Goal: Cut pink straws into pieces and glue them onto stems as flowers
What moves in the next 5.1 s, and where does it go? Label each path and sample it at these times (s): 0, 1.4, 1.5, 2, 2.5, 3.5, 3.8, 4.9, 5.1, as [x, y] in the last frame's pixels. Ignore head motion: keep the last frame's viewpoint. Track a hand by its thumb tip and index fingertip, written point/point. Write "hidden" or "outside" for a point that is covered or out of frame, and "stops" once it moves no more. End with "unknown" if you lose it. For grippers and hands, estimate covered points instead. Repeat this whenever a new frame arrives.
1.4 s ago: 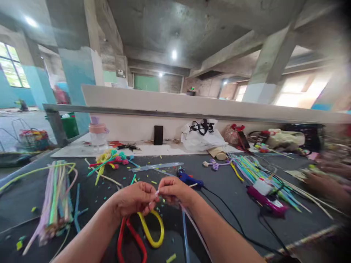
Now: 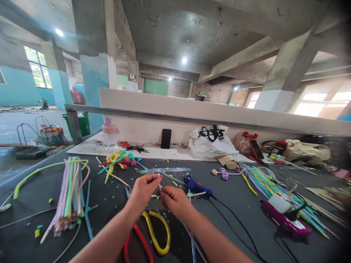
pink fuzzy pipe cleaner: [161, 188] [187, 210] [186, 210] [166, 182] [183, 211] [185, 211] [186, 214] [183, 217] [183, 217]
left hand: [192, 177]/[191, 177] [197, 191]/[196, 197] [198, 189]/[197, 194] [197, 183]/[199, 183] [197, 183]/[201, 191] [195, 183]/[193, 184] [198, 188]/[200, 184] [197, 187]/[196, 187] [197, 188]/[192, 188]
right hand: [188, 193]/[190, 202] [199, 183]/[198, 189] [199, 181]/[198, 188] [192, 185]/[195, 195] [198, 179]/[198, 184] [198, 183]/[201, 188] [196, 186]/[200, 191] [197, 187]/[197, 196] [197, 190]/[197, 199]

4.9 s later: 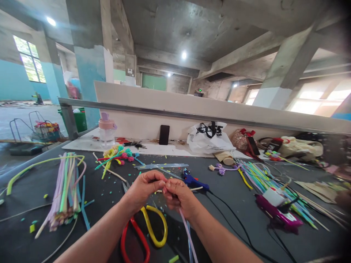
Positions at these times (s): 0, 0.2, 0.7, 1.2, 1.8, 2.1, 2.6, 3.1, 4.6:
pink fuzzy pipe cleaner: [180, 211] [180, 211] [180, 213] [179, 211] [178, 212] [178, 211] [175, 212] [161, 199] [163, 178]
left hand: [195, 182]/[193, 182] [194, 183]/[190, 183] [191, 174]/[188, 179] [196, 178]/[196, 179] [193, 176]/[192, 181] [195, 176]/[195, 181] [185, 171]/[184, 180] [187, 199]/[181, 208] [192, 178]/[185, 187]
right hand: [195, 182]/[194, 191] [194, 185]/[194, 194] [193, 180]/[190, 188] [195, 180]/[194, 188] [195, 180]/[192, 188] [196, 180]/[194, 187] [186, 183]/[184, 189] [192, 195]/[189, 196] [194, 186]/[192, 191]

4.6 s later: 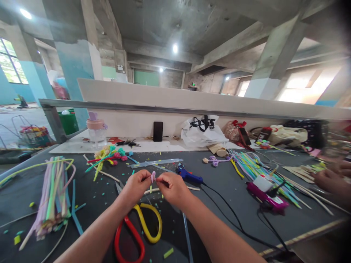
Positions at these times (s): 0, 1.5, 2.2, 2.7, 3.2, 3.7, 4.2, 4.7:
pink fuzzy pipe cleaner: [154, 178] [151, 192] [156, 176] [153, 178] [155, 179] [151, 185] [157, 194] [158, 176]
left hand: [184, 174]/[178, 184] [178, 192]/[176, 195] [179, 170]/[177, 178] [183, 175]/[180, 182] [185, 176]/[182, 184] [177, 180]/[176, 185] [186, 194]/[185, 201] [180, 170]/[178, 175]
right hand: [187, 182]/[186, 187] [184, 193]/[185, 196] [193, 176]/[190, 185] [183, 180]/[182, 187] [189, 175]/[187, 180] [186, 190]/[187, 196] [187, 181]/[187, 186] [198, 181]/[196, 188]

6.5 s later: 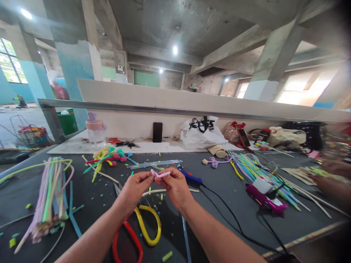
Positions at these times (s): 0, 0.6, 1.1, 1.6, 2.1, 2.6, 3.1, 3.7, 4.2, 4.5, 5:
pink fuzzy pipe cleaner: [159, 175] [154, 179] [153, 181] [151, 183] [160, 178] [160, 177] [161, 181] [157, 183] [155, 197] [156, 198] [151, 192]
left hand: [186, 175]/[190, 173] [182, 183]/[187, 183] [170, 175]/[169, 168] [164, 173]/[163, 169] [178, 180]/[183, 174] [180, 181]/[186, 183] [184, 180]/[184, 187] [187, 184]/[182, 189] [185, 196]/[180, 200] [185, 201]/[182, 203] [181, 189]/[177, 191]
right hand: [191, 172]/[192, 174] [181, 182]/[179, 171] [187, 178]/[184, 177] [188, 181]/[186, 184] [189, 177]/[187, 174] [188, 178]/[187, 176] [187, 183]/[190, 182] [183, 186]/[187, 183] [184, 201]/[185, 197] [183, 206]/[184, 200] [184, 193]/[185, 191]

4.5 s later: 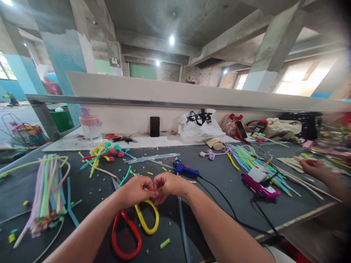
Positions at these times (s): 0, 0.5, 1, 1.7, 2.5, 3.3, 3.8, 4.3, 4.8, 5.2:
pink fuzzy pipe cleaner: [154, 191] [149, 185] [150, 179] [150, 174] [153, 170] [152, 176] [151, 178] [153, 177] [153, 179] [153, 181]
left hand: [183, 193]/[180, 195] [179, 181]/[174, 184] [176, 175]/[175, 177] [173, 172]/[169, 175] [180, 171]/[182, 173] [184, 175]/[181, 182] [185, 176]/[177, 182] [184, 173]/[180, 178] [182, 174]/[175, 179] [180, 175]/[173, 180]
right hand: [181, 198]/[182, 191] [182, 185]/[182, 184] [181, 179]/[185, 178] [185, 177]/[185, 179] [186, 168]/[186, 168] [182, 175]/[184, 175] [180, 182]/[181, 176] [182, 177]/[182, 175] [180, 179]/[182, 178] [179, 179]/[181, 182]

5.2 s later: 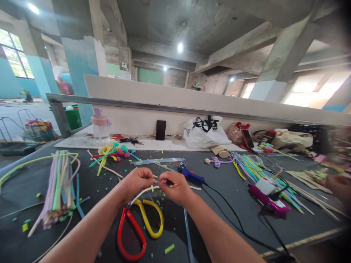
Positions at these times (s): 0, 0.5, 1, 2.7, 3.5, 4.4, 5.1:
pink fuzzy pipe cleaner: [161, 182] [160, 180] [163, 172] outside hidden hidden outside
left hand: [188, 178]/[180, 183] [188, 179]/[183, 183] [191, 177]/[190, 183] outside unknown
right hand: [186, 182]/[187, 185] [187, 180]/[189, 178] [191, 171]/[190, 171] unknown

